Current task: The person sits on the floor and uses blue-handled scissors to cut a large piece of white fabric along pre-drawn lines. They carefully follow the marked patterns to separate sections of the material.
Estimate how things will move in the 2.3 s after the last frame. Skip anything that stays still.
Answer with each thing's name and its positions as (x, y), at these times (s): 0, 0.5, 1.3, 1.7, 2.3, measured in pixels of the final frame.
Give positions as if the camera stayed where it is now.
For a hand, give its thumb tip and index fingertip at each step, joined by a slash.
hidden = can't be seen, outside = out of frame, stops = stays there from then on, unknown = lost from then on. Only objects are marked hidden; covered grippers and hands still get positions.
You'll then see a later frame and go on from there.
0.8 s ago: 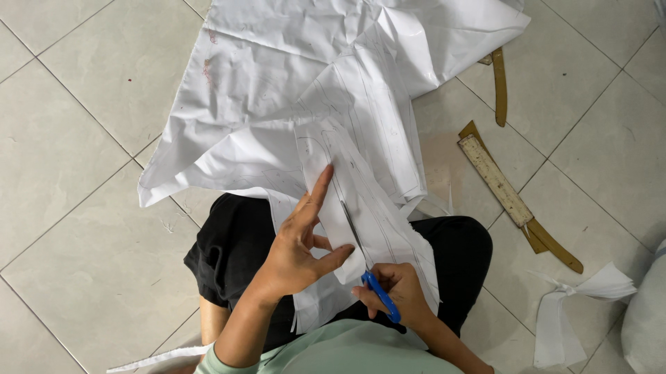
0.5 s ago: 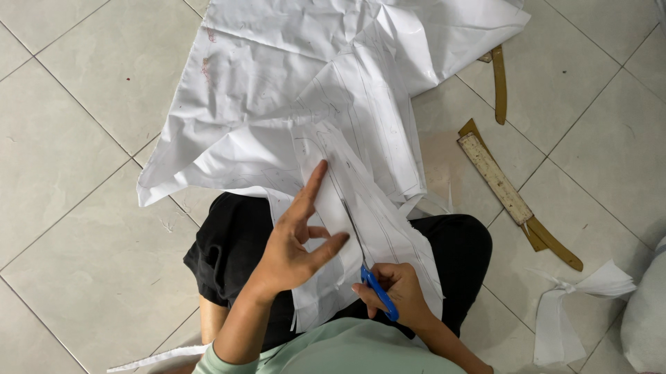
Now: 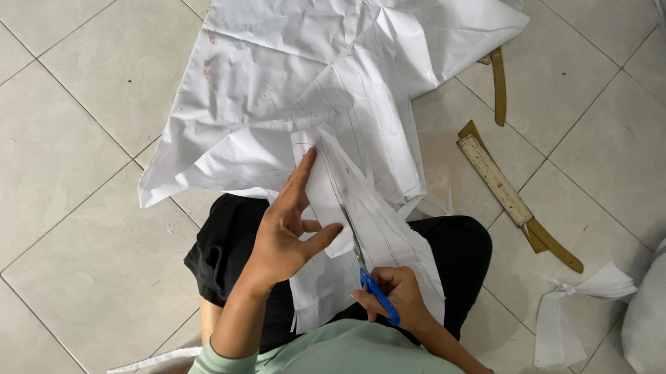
large white fabric with drawn lines: (355, 189) (355, 190) (360, 194) (365, 194) (368, 198)
left hand: (339, 228)/(310, 154) (342, 233)/(314, 158) (347, 242)/(321, 168) (351, 247)/(328, 175) (352, 252)/(332, 180)

